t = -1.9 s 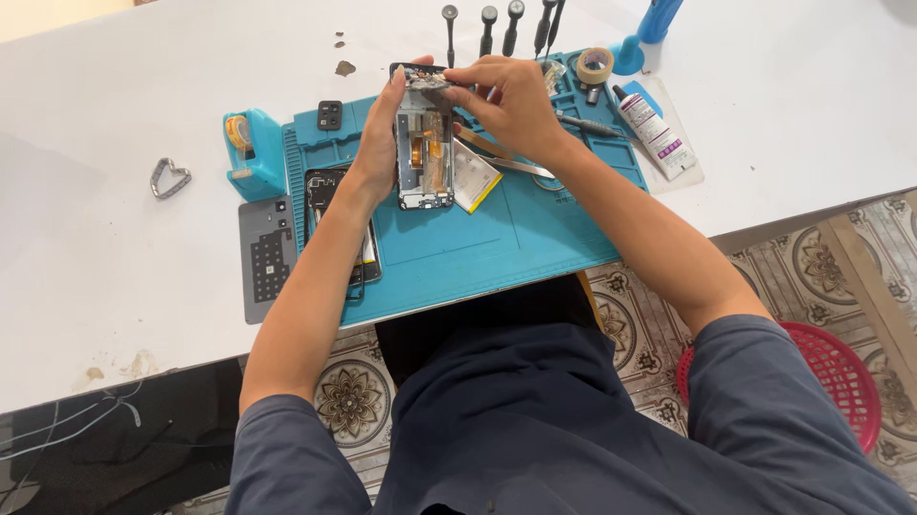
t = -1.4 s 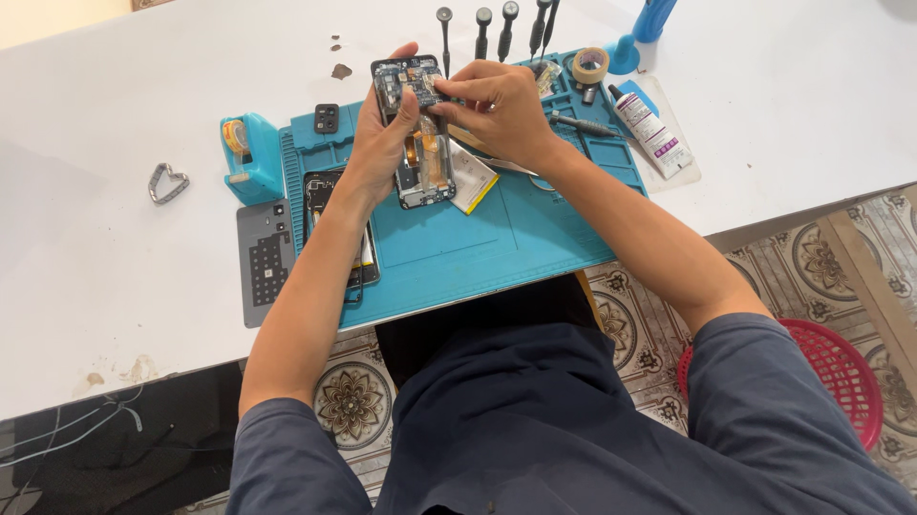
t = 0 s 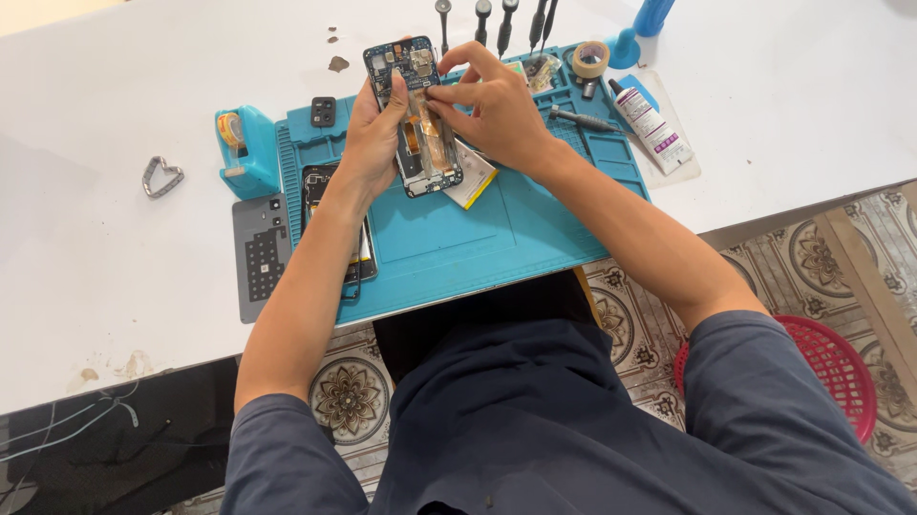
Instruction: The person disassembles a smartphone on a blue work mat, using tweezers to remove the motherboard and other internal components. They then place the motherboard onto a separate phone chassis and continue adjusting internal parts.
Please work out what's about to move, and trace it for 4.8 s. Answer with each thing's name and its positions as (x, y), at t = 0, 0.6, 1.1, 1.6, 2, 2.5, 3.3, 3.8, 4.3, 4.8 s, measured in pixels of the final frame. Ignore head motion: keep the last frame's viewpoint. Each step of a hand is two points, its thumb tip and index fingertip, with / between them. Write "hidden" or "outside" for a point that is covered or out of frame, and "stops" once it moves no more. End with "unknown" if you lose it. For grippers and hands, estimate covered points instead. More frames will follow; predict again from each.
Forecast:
blue phone motherboard: (401, 67) (403, 60) (406, 69) (411, 76) (412, 78) (409, 75) (408, 81) stops
left hand: (405, 47)/(431, 37) (399, 49)/(431, 49) (408, 55)/(437, 56) (432, 72)/(436, 61) (436, 78)/(438, 59) (437, 86)/(436, 62) (431, 83)/(432, 70) (428, 83)/(431, 77) (431, 86)/(436, 82) (436, 89)/(437, 79)
right hand: (414, 98)/(406, 84) (412, 100)/(403, 75) (410, 102)/(409, 91) (424, 102)/(412, 96) (422, 94)/(416, 72) (423, 92)/(414, 61) (419, 95)/(417, 70) (426, 104)/(414, 75) (427, 103)/(425, 92) (431, 106)/(424, 89)

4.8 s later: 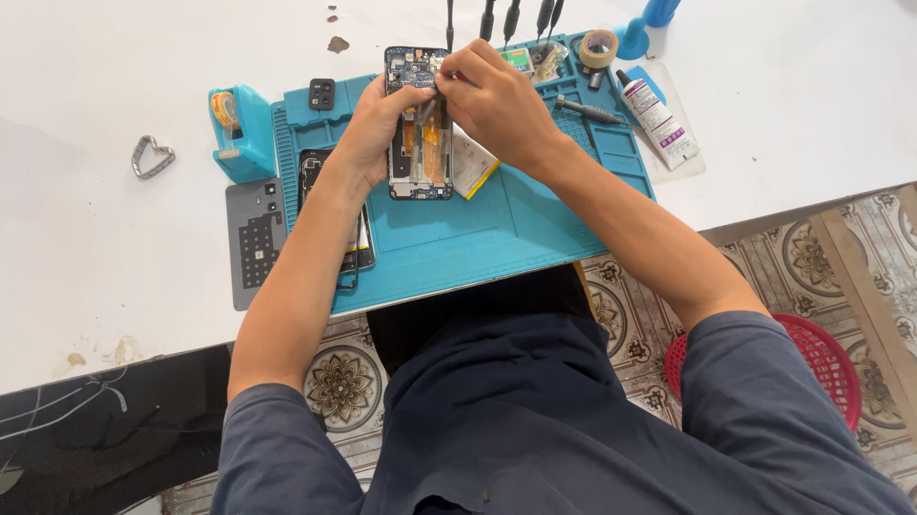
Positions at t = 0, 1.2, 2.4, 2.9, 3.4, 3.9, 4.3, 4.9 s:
open phone chassis with orange flex cables: (418, 124) (417, 119) (415, 115) (421, 118) (429, 120) (434, 115) (437, 114) (429, 118)
left hand: (437, 75)/(438, 64) (433, 66)/(433, 48) (427, 56)/(434, 45) (424, 47)/(432, 49) (433, 50)/(444, 52) (429, 45)/(448, 48) (438, 47)/(447, 41) (427, 44)/(428, 42)
right hand: (432, 93)/(425, 74) (426, 77)/(420, 56) (441, 59)/(428, 42) (425, 68)/(446, 58) (420, 63)/(439, 67) (428, 47)/(443, 67) (425, 48)/(438, 63) (427, 67)/(415, 56)

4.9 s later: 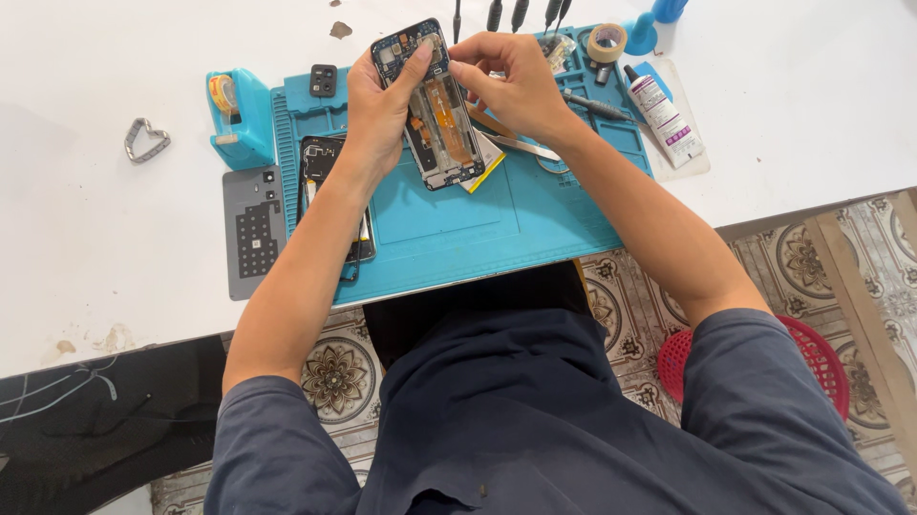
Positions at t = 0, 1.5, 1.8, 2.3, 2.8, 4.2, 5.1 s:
left hand: (432, 32)/(433, 31) (450, 48)/(426, 13) (451, 43)/(428, 11) (451, 43)/(426, 14) (453, 48)/(428, 17) (446, 39)/(424, 19) (452, 50)/(418, 21)
right hand: (431, 56)/(420, 44) (437, 49)/(429, 47) (438, 52)/(430, 49) (433, 58)/(427, 53) (438, 51)/(433, 55) (434, 65)/(428, 60) (429, 76)/(428, 68)

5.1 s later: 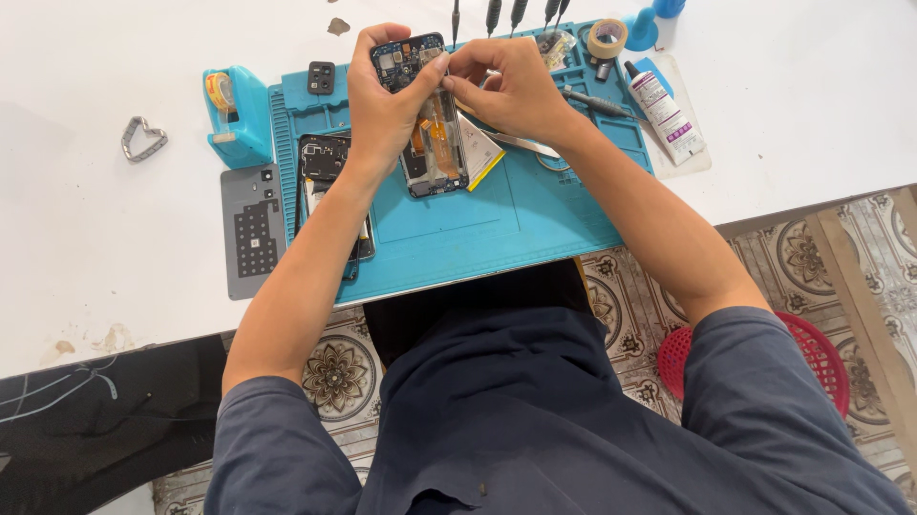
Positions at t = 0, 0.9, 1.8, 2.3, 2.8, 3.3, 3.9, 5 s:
open phone chassis with orange flex cables: (423, 117) (426, 114) (424, 113) (423, 114) (425, 116) (426, 117) (428, 117) (440, 123)
blue phone motherboard: (408, 63) (411, 60) (409, 59) (410, 62) (412, 64) (413, 65) (417, 63) (433, 70)
left hand: (451, 47)/(416, 17) (451, 39)/(420, 13) (444, 33)/(421, 14) (444, 41)/(421, 26) (446, 51)/(419, 32) (448, 53)/(424, 33) (449, 48)/(424, 21) (475, 91)/(431, 10)
right hand: (428, 73)/(426, 65) (433, 58)/(423, 58) (433, 53)/(429, 59) (435, 57)/(436, 71) (436, 53)/(441, 74) (439, 50)/(439, 73) (431, 63)/(433, 70) (443, 46)/(454, 78)

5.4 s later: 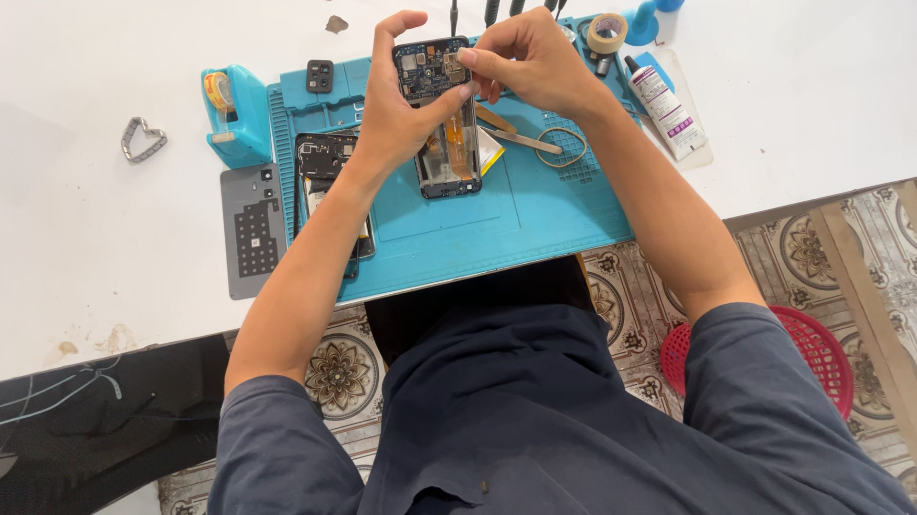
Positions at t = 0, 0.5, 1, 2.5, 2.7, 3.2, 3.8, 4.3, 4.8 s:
left hand: (475, 87)/(429, 8) (467, 85)/(434, 12) (467, 83)/(434, 12) (467, 84)/(434, 14) (467, 83)/(434, 15) (468, 81)/(435, 14) (466, 76)/(432, 14) (470, 74)/(437, 8) (466, 68)/(434, 9)

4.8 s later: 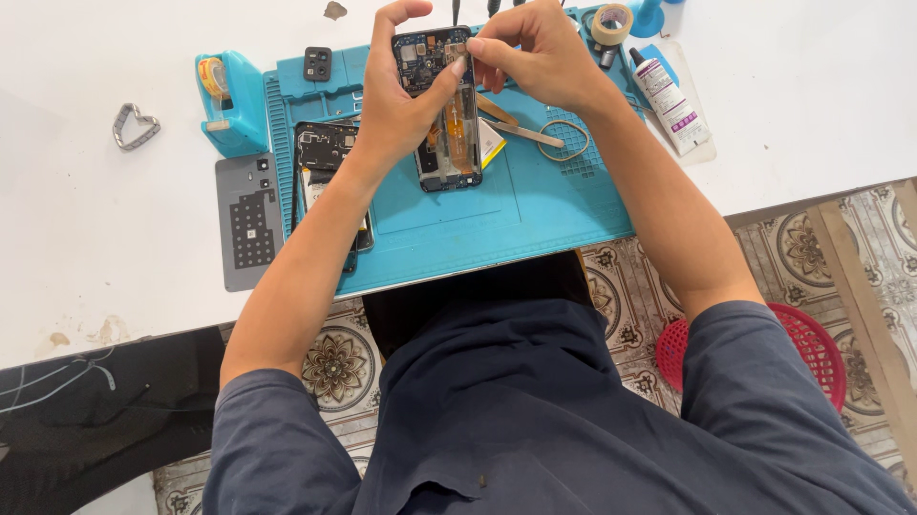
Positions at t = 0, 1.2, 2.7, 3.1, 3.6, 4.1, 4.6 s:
open phone chassis with orange flex cables: (440, 112) (440, 112) (442, 67) (476, 90) (490, 99) stops
blue phone motherboard: (431, 59) (431, 58) (411, 41) (425, 74) (438, 92) stops
left hand: (467, 59)/outside (467, 57)/(432, 5) (372, 20)/(391, 3) (418, 64)/(399, 18) (429, 74)/(412, 57) stops
right hand: (452, 38)/(455, 62) (457, 49)/(453, 61) (448, 121)/(441, 1) (497, 124)/(455, 13) (514, 132)/(448, 36) stops

